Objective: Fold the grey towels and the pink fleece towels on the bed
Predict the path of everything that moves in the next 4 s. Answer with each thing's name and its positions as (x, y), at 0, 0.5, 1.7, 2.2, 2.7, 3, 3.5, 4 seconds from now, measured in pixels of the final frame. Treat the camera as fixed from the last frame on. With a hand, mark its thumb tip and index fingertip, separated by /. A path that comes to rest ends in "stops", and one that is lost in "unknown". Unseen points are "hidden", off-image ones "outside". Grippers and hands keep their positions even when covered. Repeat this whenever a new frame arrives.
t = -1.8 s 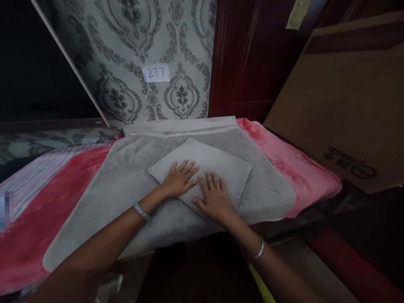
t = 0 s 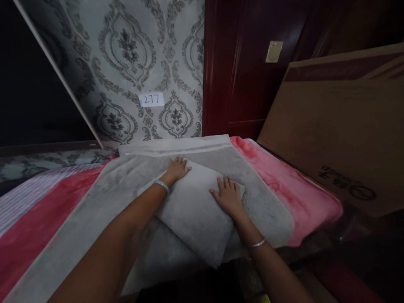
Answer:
folded grey towel: (193, 199) (193, 199) (193, 199) (192, 196) (189, 199) (169, 214) (168, 216) (171, 218)
left hand: (191, 167)/(188, 161) (198, 196)/(202, 184) (147, 211)/(147, 211) (171, 200)/(168, 196) unknown
right hand: (212, 189)/(219, 178) (195, 203)/(204, 189) (237, 236)/(224, 211) (232, 234)/(220, 207) (225, 220)/(211, 204) (201, 248)/(181, 230) (202, 255)/(190, 230) (211, 208)/(210, 194)

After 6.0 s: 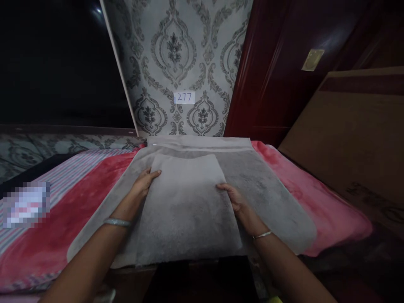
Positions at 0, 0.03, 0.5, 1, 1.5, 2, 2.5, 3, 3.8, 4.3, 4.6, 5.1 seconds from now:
folded grey towel: (187, 198) (189, 194) (199, 186) (199, 191) stops
left hand: (163, 172)/(161, 167) (165, 169)/(163, 164) (173, 181)/(169, 175) (170, 199)/(167, 185) (206, 226)/(205, 203) (206, 230)/(207, 207) (205, 230)/(207, 207) (191, 229)/(199, 211) (192, 232)/(199, 213) (182, 227)/(185, 213) (183, 229)/(185, 215) (181, 227)/(184, 213)

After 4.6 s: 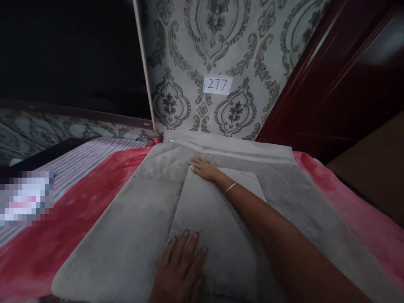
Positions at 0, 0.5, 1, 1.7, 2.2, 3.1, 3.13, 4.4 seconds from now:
left hand: (202, 272)/(206, 251) (199, 269)/(206, 250) (199, 266)/(208, 247) (211, 269)/(218, 247) (226, 285)/(232, 252) (214, 273)/(222, 274) (213, 272)/(222, 273) (223, 273)/(225, 271)
right hand: (191, 170)/(188, 164) (193, 170)/(191, 161) (210, 221)/(203, 200) (249, 208)/(246, 192) (247, 242)/(239, 218) (273, 283)/(255, 268) (274, 284)/(255, 270) (267, 289)/(254, 282)

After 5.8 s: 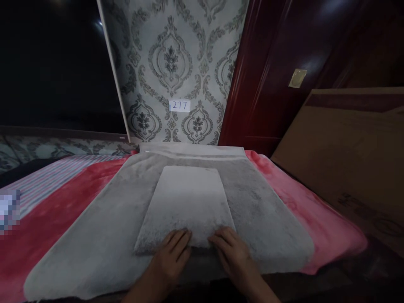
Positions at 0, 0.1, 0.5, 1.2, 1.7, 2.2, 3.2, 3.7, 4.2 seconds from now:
left hand: (186, 252)/(192, 250) (185, 251)/(192, 248) (180, 241)/(190, 237) (170, 219)/(171, 202) (180, 184)/(178, 175) (175, 177)/(173, 169) (166, 173)/(162, 168) (167, 174)/(164, 165) (167, 174)/(167, 165)
right hand: (217, 243)/(207, 240) (215, 244)/(206, 239) (213, 245)/(205, 244) (212, 230)/(211, 210) (208, 188)/(209, 178) (212, 179)/(213, 171) (215, 177)/(217, 168) stops

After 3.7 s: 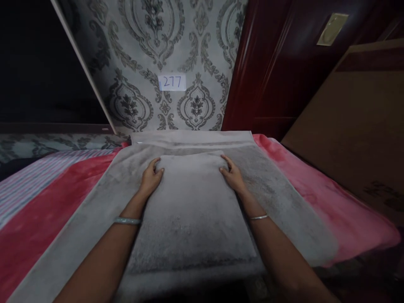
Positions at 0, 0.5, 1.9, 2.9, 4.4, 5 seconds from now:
left hand: (163, 169)/(159, 159) (163, 169)/(163, 158) (172, 171)/(165, 155) (182, 183)/(180, 169) (176, 176)/(174, 164) (175, 174)/(173, 163)
right hand: (220, 170)/(220, 156) (221, 172)/(218, 158) (218, 169)/(223, 155) (210, 180)/(206, 172) (212, 174)/(212, 163) (213, 172)/(214, 162)

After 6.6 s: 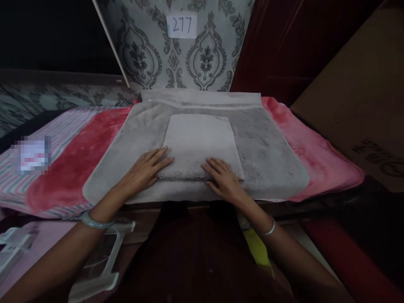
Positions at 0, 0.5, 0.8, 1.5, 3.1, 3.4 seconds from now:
folded grey towel: (199, 145) (199, 144) (199, 144) (199, 135) (196, 145) (191, 154)
left hand: (155, 174)/(172, 160) (160, 163)/(171, 157) (162, 158)/(171, 153) (162, 157)/(161, 138) (164, 136)/(161, 132) unknown
right hand: (208, 180)/(200, 165) (200, 178)/(199, 161) (199, 176)/(198, 159) (209, 144)/(201, 140) (229, 136)/(227, 137) (226, 150)/(223, 147)

